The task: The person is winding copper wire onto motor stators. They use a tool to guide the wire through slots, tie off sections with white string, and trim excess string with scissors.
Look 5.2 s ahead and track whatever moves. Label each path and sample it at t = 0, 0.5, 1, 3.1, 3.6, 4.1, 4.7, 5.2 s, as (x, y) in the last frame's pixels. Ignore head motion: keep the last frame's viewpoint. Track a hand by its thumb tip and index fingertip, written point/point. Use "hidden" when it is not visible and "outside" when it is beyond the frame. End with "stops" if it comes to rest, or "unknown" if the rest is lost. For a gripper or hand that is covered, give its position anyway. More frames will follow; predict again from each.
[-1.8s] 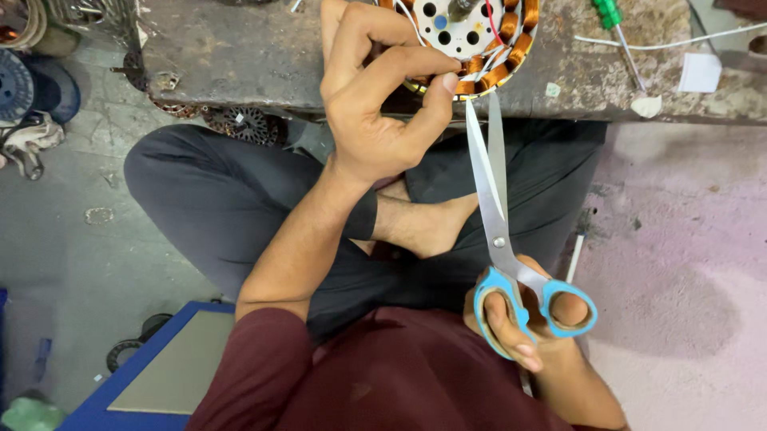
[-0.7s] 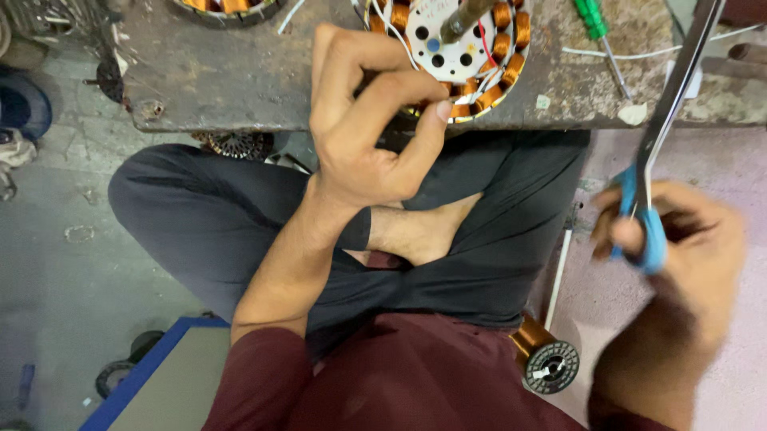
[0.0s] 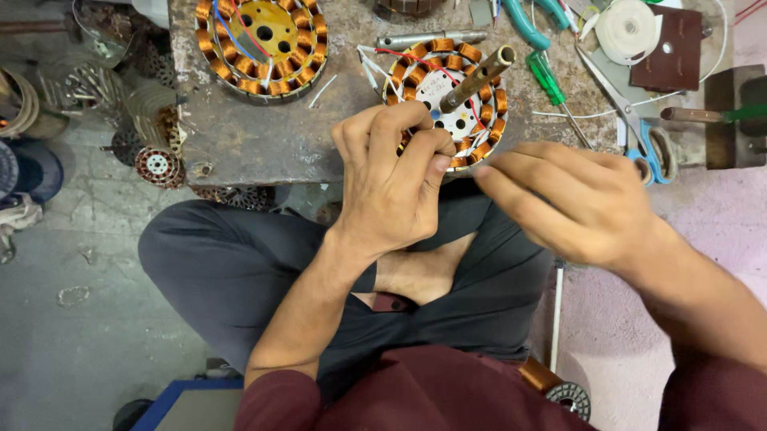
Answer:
copper-wound stator with white hub: (448, 105) (439, 100) (476, 102) hidden outside hidden hidden hidden
copper-wound stator with grey hub: hidden hidden hidden outside outside outside (603, 56) (574, 127)
left hand: (446, 158)/(444, 144) (441, 165)/(442, 148) (432, 145)/(399, 114) unknown
right hand: (515, 196)/(494, 169) (462, 152)/(471, 152) (524, 201)/(541, 203) (461, 220)/(467, 219) (461, 217)/(467, 218) (461, 218)/(467, 217) (458, 223)/(463, 222) (456, 223)/(460, 220)

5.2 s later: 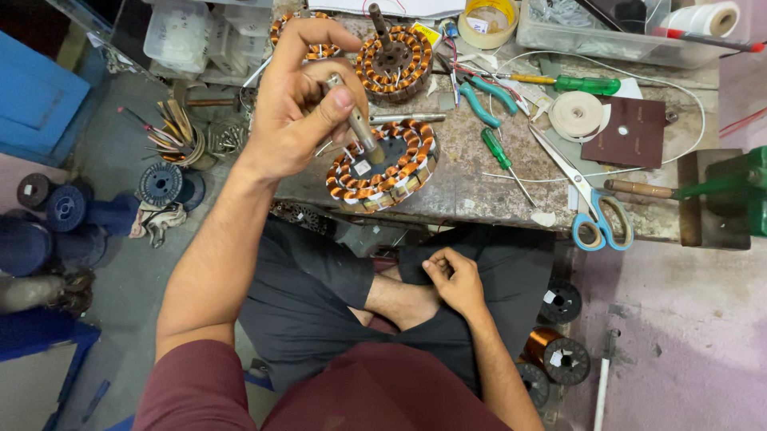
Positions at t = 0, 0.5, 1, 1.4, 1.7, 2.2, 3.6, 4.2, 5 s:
copper-wound stator with grey hub: (381, 163) (368, 169) (377, 155) (363, 161) (363, 161) (365, 162) (385, 168) stops
red, white and black lead wires with connector: (518, 98) (518, 98) (518, 98) (490, 112) (495, 116) (525, 136) (388, 227) (314, 327) (343, 385)
left hand: (348, 93)/(342, 51) (343, 92)/(334, 55) (373, 126)/(373, 88) (333, 144)/(309, 108) (341, 214)/(297, 139) (370, 213)/(316, 135) (355, 230)/(328, 198) (367, 308)/(378, 309) (375, 339)/(369, 337)
right hand: (425, 264)/(432, 263) (424, 266)/(431, 265) (442, 259)/(447, 254) (510, 125)/(520, 121) (521, 123)/(529, 123) (549, 155)/(551, 161) (423, 258)/(422, 260) (395, 328)/(400, 315) (405, 355)/(428, 333)

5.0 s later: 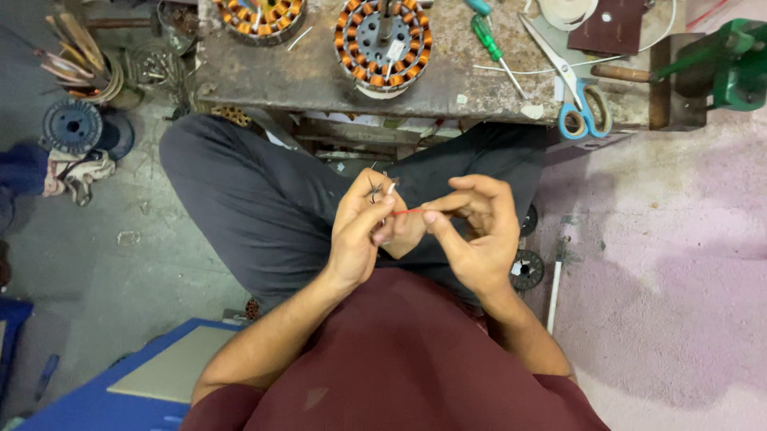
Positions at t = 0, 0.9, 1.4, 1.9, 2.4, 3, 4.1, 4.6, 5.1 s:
red, white and black lead wires with connector: (398, 208) (391, 51) (371, 60) (349, 62) (358, 81) outside outside outside outside
left hand: (397, 202)/(389, 201) (394, 121)/(393, 120) (385, 120)/(387, 112) (392, 131)/(389, 130) (375, 137)/(382, 121) (367, 25)/(363, 12) (378, 35)/(370, 26) (379, 39)/(376, 23) (381, 45)/(376, 31)
right hand: (429, 212)/(455, 181) (416, 133)/(427, 115) (409, 144)/(416, 133) (400, 130)/(400, 120) (416, 146)/(414, 150) (396, 23)/(389, 9) (396, 29)/(398, 14) (397, 29)/(399, 17) (389, 26)/(391, 16)

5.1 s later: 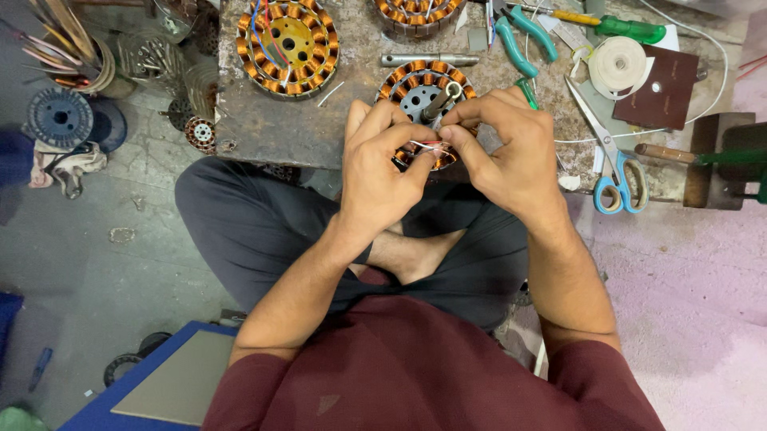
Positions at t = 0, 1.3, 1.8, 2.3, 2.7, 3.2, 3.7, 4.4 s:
right hand: (448, 130)/(453, 121) (454, 160)/(449, 146) (456, 160)/(453, 145) (458, 159)/(453, 144) (458, 158)/(451, 144) (458, 162)/(460, 149) (454, 158)/(455, 144) (453, 142)/(455, 131)

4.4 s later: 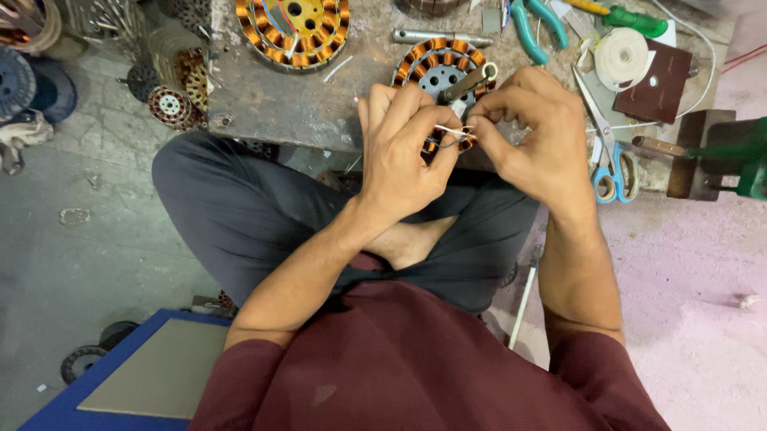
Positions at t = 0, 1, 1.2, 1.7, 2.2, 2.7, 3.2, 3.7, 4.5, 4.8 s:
right hand: (476, 124)/(480, 112) (474, 143)/(478, 132) (472, 125)/(476, 108) (473, 144)/(477, 130) (474, 136)/(480, 126) (472, 120)/(477, 104) (477, 138)/(481, 125) (476, 120)/(484, 113) (481, 138)/(471, 122) (484, 143)/(472, 125)

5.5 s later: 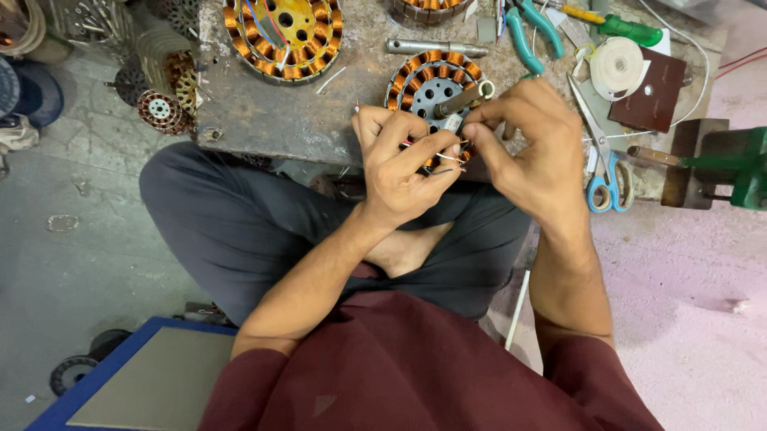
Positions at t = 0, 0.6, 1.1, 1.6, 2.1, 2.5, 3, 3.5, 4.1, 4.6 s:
blue-handled scissors: (600, 140) (600, 140) (600, 140) (600, 140) (600, 140) (600, 140) (600, 140) (646, 176) (570, 295) (574, 289)
red, white and black lead wires with connector: (448, 156) (448, 156) (445, 153) (445, 148) (446, 152) (446, 152) (447, 151) (457, 155) (461, 160) (463, 164)
left hand: (457, 152)/(452, 138) (454, 150)/(450, 137) (452, 148)/(446, 136) (451, 146)/(449, 133) (453, 147)/(450, 137) (455, 146)/(449, 136) (457, 147)/(457, 136) (470, 158)/(469, 145) (470, 160)/(475, 146) (473, 163)/(478, 147)
right hand: (473, 128)/(478, 120) (467, 129)/(473, 120) (469, 133)/(476, 129) (468, 151)/(471, 139) (471, 140)/(476, 132) (471, 136)/(475, 124) (568, 146)/(580, 138) (609, 200)/(629, 178) (554, 301)/(487, 304) (550, 287)/(493, 301)

